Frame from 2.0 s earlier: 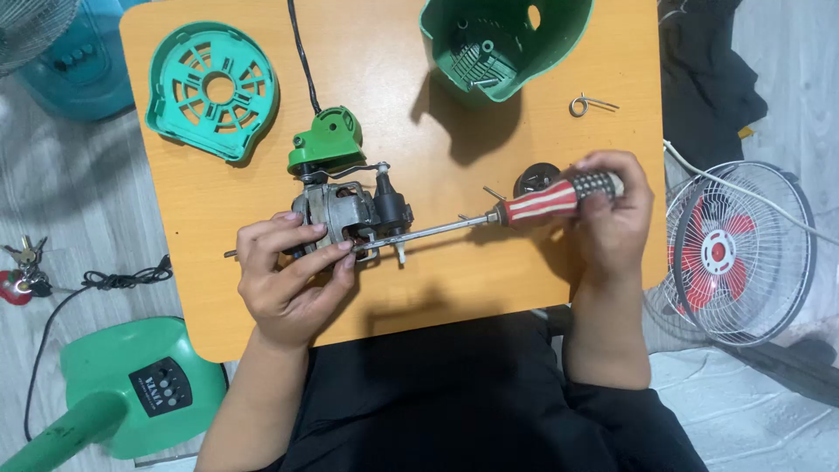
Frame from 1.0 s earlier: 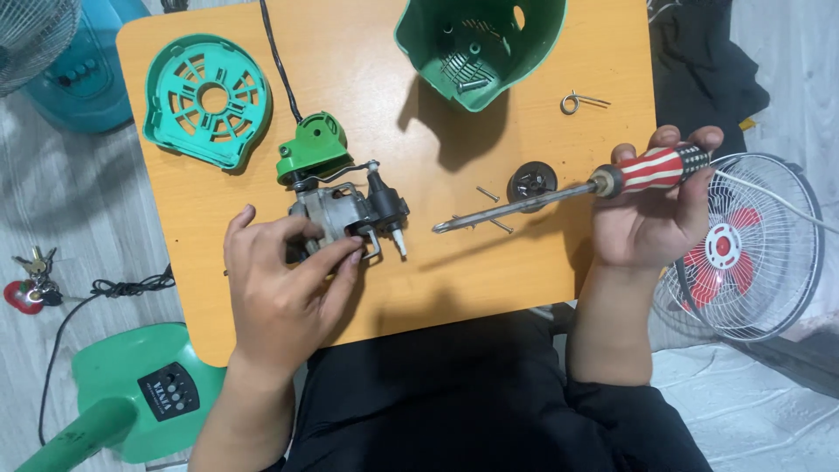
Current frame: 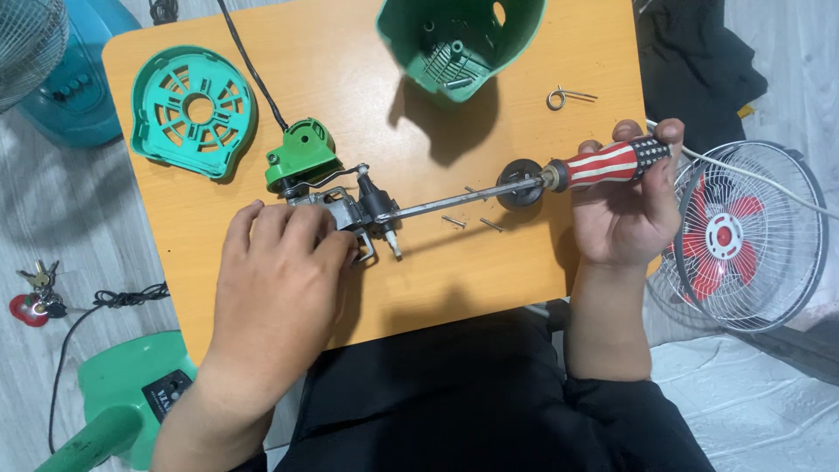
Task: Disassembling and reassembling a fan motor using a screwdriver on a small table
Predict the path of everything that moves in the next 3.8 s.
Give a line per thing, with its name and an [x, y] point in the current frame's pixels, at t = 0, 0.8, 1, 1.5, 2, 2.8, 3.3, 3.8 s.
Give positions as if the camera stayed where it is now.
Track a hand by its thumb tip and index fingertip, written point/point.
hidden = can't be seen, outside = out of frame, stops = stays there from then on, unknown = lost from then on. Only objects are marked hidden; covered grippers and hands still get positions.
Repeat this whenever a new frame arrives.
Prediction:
screwdriver with stars-and-stripes handle: [537, 181] [540, 173] [540, 169] [616, 171] [607, 175] [592, 177] [584, 175] [579, 176]
long silver screw: [475, 191] [475, 191] [475, 191] [475, 191] [475, 191] [495, 200] stops
long silver screw: [454, 222] [454, 222] [454, 222] [454, 222] hidden hidden hidden [489, 204]
left hand: [347, 250]/[337, 242] [354, 246]/[341, 245] [359, 235]/[346, 237] [475, 254]/[474, 250] [475, 223]/[478, 212] [470, 207]/[469, 201] [504, 233]/[483, 176] [493, 207]/[485, 168]
right hand: [661, 165]/[670, 132] [660, 160]/[671, 128] [661, 157]/[673, 127] [706, 150]/[697, 128] [707, 152]/[700, 127] [697, 152]/[693, 124] stops

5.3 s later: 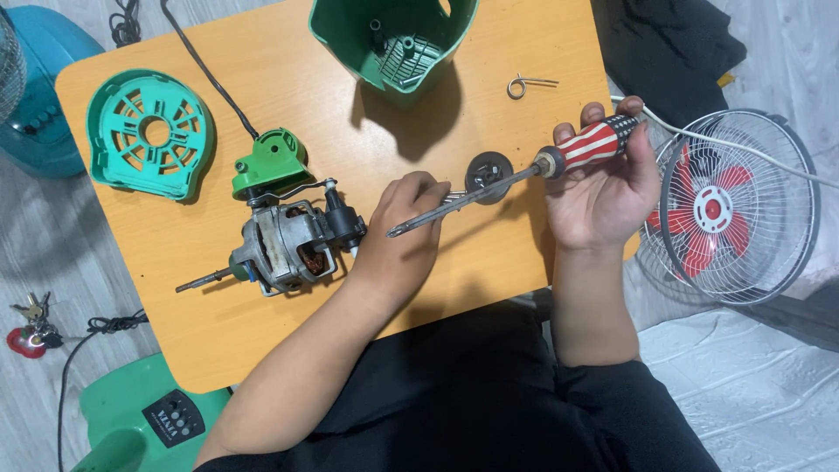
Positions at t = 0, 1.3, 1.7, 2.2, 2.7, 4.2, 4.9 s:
screwdriver with stars-and-stripes handle: [528, 172] [530, 173] [507, 180] [462, 212] [457, 226] [462, 246] [465, 239]
metal fan motor with green bracket: [288, 241] [288, 241] [292, 245] [288, 264] [294, 266] stops
long silver screw: hidden [463, 213] [451, 225] stops
left hand: [441, 205]/[448, 189] [443, 246]/[459, 215] [355, 277]/[301, 208] [309, 289]/[281, 234] [315, 283]/[288, 236] [319, 288]/[297, 236] [320, 286]/[300, 235]
right hand: [644, 133]/[634, 105] [645, 134]/[638, 106] [624, 136]/[621, 107] [572, 162]/[573, 139] [564, 202]/[582, 176] [580, 258]/[591, 231] [552, 240]/[558, 202]

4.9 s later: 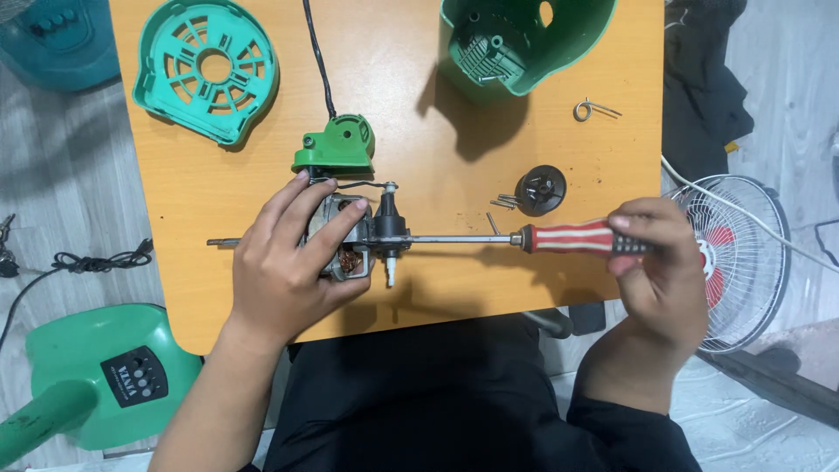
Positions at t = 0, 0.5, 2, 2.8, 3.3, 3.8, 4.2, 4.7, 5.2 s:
screwdriver with stars-and-stripes handle: [515, 239] [522, 256] [523, 239] [530, 234] [527, 226] [529, 225] [526, 224] [530, 229] [526, 224]
right hand: [607, 255]/[621, 221] [611, 255]/[602, 198] [589, 249]/[590, 236] [625, 256]/[617, 213] [662, 211]/[646, 160] [646, 212]/[670, 187] [672, 206]/[641, 157] [637, 224]/[665, 194] [617, 227]/[653, 189]

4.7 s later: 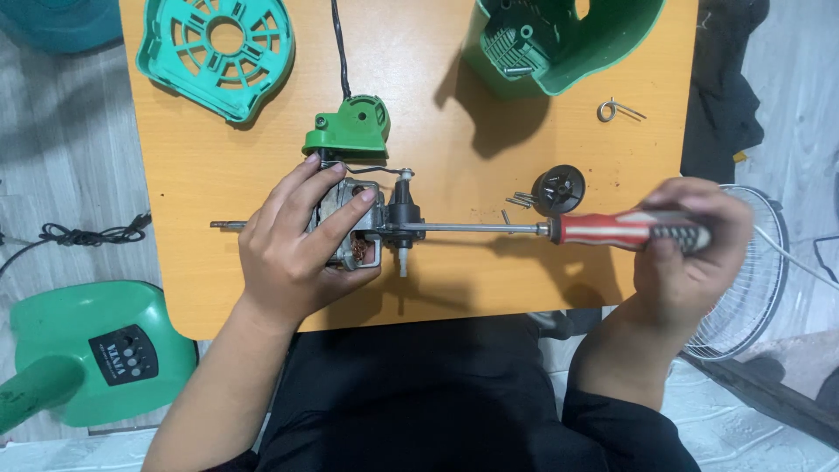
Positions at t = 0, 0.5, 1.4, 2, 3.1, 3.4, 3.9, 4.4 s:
screwdriver with stars-and-stripes handle: [545, 229] [540, 223] [604, 204] [598, 201] [527, 212] [518, 212] [521, 215] [529, 211]
left hand: [367, 234]/[374, 189] [365, 234]/[372, 187] [389, 234]/[388, 217] [388, 239]/[383, 220] [382, 236]/[385, 199] [362, 235]/[368, 199] [367, 231]/[370, 200] [370, 229]/[369, 208]
right hand: [658, 233]/[690, 204] [635, 234]/[675, 198] [713, 207]/[726, 189] [710, 207]/[725, 190] [629, 200]/[651, 190] [618, 201]/[638, 190] [627, 202]/[656, 195] [652, 234]/[663, 172]

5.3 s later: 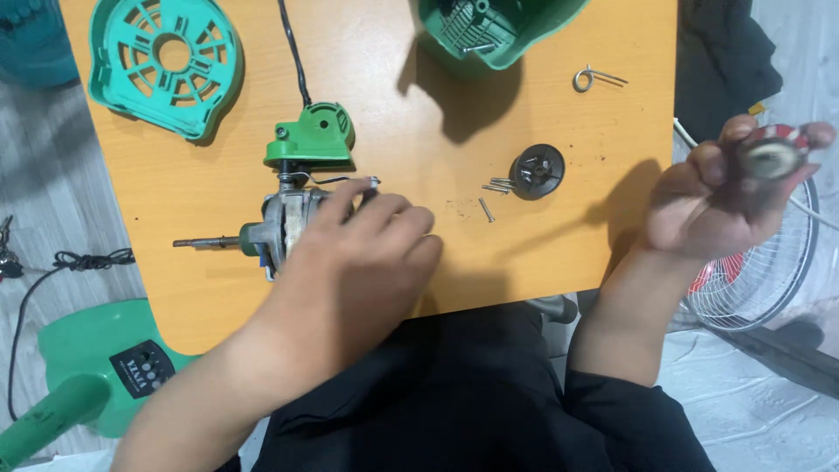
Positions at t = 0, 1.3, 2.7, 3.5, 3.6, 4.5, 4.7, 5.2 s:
screwdriver with stars-and-stripes handle: [767, 155] [779, 99] [521, 223] [497, 222] [502, 227] [505, 236] [509, 242] [510, 248]
metal fan motor with green bracket: [308, 229] [308, 229] [325, 232] [309, 257] stops
left hand: [413, 251]/[412, 250] [532, 180]/[529, 178] [374, 277]/[340, 186] [334, 277]/[327, 222] [334, 276]/[327, 221] [335, 282]/[331, 224] [336, 284]/[332, 229] [335, 287]/[330, 240]
right hand: [795, 167]/[818, 136] [784, 147]/[758, 133] [633, 201]/[656, 182] [596, 189]/[620, 172] [618, 212]/[629, 186] [615, 236]/[619, 187] [607, 266]/[657, 235] [605, 275]/[663, 247]

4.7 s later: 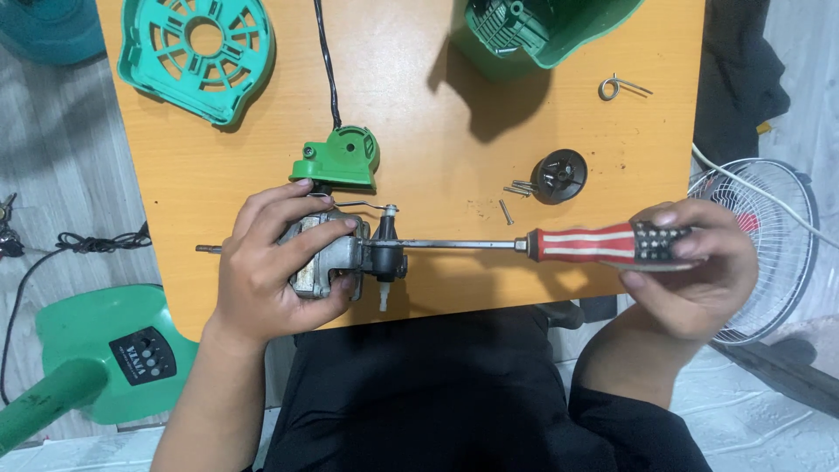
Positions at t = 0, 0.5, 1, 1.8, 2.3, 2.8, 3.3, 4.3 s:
screwdriver with stars-and-stripes handle: [527, 245] [529, 252] [532, 247] [523, 245] [551, 229] [514, 240] [496, 240] [496, 242]
left hand: [352, 279]/[352, 224] [352, 282]/[350, 235] [371, 281]/[361, 238] [370, 279]/[363, 240] [377, 260]/[358, 254] [349, 262]/[337, 226] [353, 260]/[342, 224] [351, 264]/[353, 234]
right hand: [626, 276]/[682, 248] [624, 284]/[690, 261] [617, 272]/[667, 196] [621, 259]/[657, 251] [656, 222]/[683, 217] [622, 221]/[637, 215] [601, 222]/[617, 219] [606, 227]/[621, 226]

